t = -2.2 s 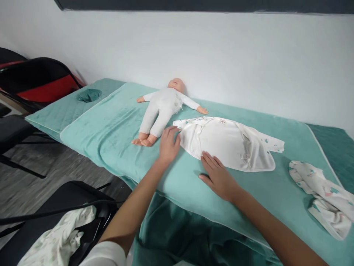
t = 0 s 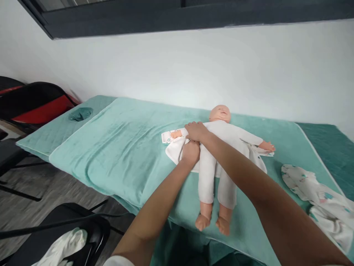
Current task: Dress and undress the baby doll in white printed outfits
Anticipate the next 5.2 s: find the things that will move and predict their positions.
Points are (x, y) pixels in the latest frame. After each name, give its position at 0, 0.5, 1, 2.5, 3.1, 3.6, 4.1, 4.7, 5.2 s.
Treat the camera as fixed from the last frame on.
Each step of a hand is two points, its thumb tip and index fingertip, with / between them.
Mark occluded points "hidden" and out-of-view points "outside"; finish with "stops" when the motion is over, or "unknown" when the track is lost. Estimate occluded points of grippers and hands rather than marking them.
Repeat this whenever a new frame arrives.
baby doll: (221, 146) (223, 145) (223, 146) (223, 145) (221, 145) (213, 141) (214, 143) (208, 140) (204, 138)
white printed baby shirt: (220, 151) (217, 151) (216, 151) (213, 149) (219, 149) (218, 150) (218, 148) (217, 148) (219, 150)
left hand: (197, 146)/(200, 146) (186, 136)/(185, 136) (181, 135)/(180, 132) (191, 135)/(193, 132) (198, 128)/(198, 132) (212, 125)/(210, 124) (212, 128)/(213, 125) (241, 138)/(244, 137) (231, 130)/(237, 128)
right hand: (187, 136)/(186, 131) (187, 136)/(187, 132) (184, 134)/(191, 133) (195, 131)/(194, 129) (242, 136)/(243, 134) (227, 139)/(228, 131) (228, 141)/(228, 132) (267, 146)/(263, 140) (248, 146)/(254, 152)

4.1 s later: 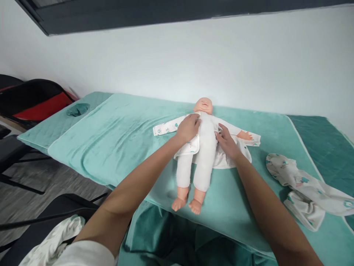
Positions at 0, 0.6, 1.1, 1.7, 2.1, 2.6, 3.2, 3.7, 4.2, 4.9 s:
baby doll: (201, 134) (198, 132) (193, 130) (193, 128) (194, 131) (197, 135) (195, 138) stops
white printed baby shirt: (206, 139) (207, 140) (209, 142) (213, 140) (216, 139) (203, 134) (199, 131) (198, 134) stops
left hand: (199, 120)/(201, 117) (229, 129)/(233, 128) (219, 122)/(226, 120) (216, 122)/(220, 119) (218, 126)/(222, 120) (213, 119)/(219, 122) (204, 118)/(200, 120) (190, 127)/(191, 122) (178, 161)/(180, 156) (175, 158)/(175, 158)
right hand: (215, 132)/(217, 124) (254, 137)/(251, 132) (236, 137)/(242, 143) unknown

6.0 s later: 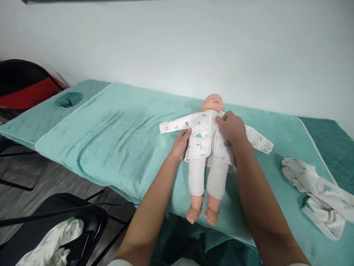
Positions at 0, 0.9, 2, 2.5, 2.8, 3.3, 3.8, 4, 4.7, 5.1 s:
baby doll: (210, 139) (213, 137) (215, 132) (215, 132) (216, 136) stops
white printed baby shirt: (212, 134) (214, 134) (217, 129) (217, 130) (217, 129) (218, 129) (223, 133) (226, 136) (233, 195) (233, 195)
white printed baby pants: (320, 195) (320, 195) (320, 195) (320, 195) (320, 195) (320, 195) (320, 195) (320, 195) (328, 203) (253, 216)
left hand: (193, 129)/(195, 130) (197, 127)/(196, 127) (188, 117)/(196, 118) (171, 116)/(176, 112) (167, 120)/(164, 116) (182, 132)/(181, 128) (194, 153)/(194, 148) (193, 153)/(193, 152) (194, 181)/(195, 179) (202, 265)/(207, 231)
right hand: (219, 119)/(223, 121) (226, 128)/(223, 122) (250, 128)/(240, 129) (266, 130)/(266, 127) (279, 138)/(283, 138) (240, 156)/(249, 144) (239, 163)/(241, 156) (240, 165)/(240, 158) (317, 192)/(310, 182) (285, 201)/(285, 200)

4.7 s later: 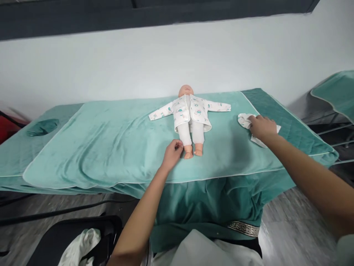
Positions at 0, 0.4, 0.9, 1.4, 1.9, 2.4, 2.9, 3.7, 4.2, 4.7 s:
white printed baby pants: (259, 129) (216, 142) (198, 116) (194, 123) (189, 137) (188, 142) (178, 145) (190, 137) (187, 140) (187, 139)
left hand: (182, 145)/(182, 145) (186, 150)/(186, 141) (208, 130)/(189, 79) (221, 131)/(192, 99) (167, 106)/(155, 95) (181, 110)/(171, 109) (167, 101)/(165, 98) (189, 103)/(190, 107) (193, 120)/(192, 115) (189, 123)/(189, 118)
right hand: (250, 125)/(248, 122) (219, 120)/(223, 123) (189, 68)/(199, 82) (193, 63)/(199, 16) (197, 80)/(190, 92) (209, 100)/(205, 100) (187, 131)/(196, 135) (194, 126)/(196, 125) (187, 132)/(186, 131) (190, 128)/(186, 128)

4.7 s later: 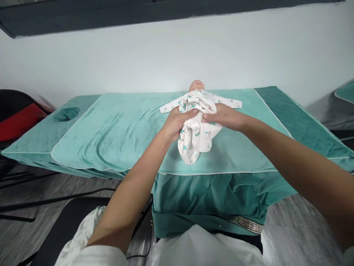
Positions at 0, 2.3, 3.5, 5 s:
white printed baby pants: (197, 129) (206, 148) (202, 133) (194, 126)
left hand: (202, 111)/(201, 108) (215, 138)/(214, 136) (203, 122)/(202, 119) (189, 113)/(187, 115)

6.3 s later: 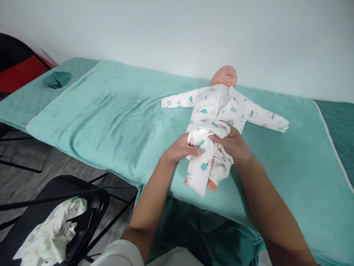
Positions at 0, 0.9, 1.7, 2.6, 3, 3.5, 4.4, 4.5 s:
white printed baby pants: (207, 157) (208, 155) (207, 158) (209, 184) (202, 184) (202, 182) (202, 173) (202, 169)
left hand: (201, 146)/(207, 138) (204, 149)/(209, 136) (197, 143)/(204, 138) (194, 201)/(192, 199) (183, 189)/(182, 187) (186, 185)/(189, 177) (185, 153)/(184, 157) (186, 146)/(184, 152)
right hand: (208, 138)/(207, 131) (207, 140)/(206, 134) (203, 150)/(199, 141) (206, 165)/(202, 164) (206, 166)/(204, 165) (203, 164)/(206, 164) (203, 168)/(204, 160) (203, 165)/(202, 158)

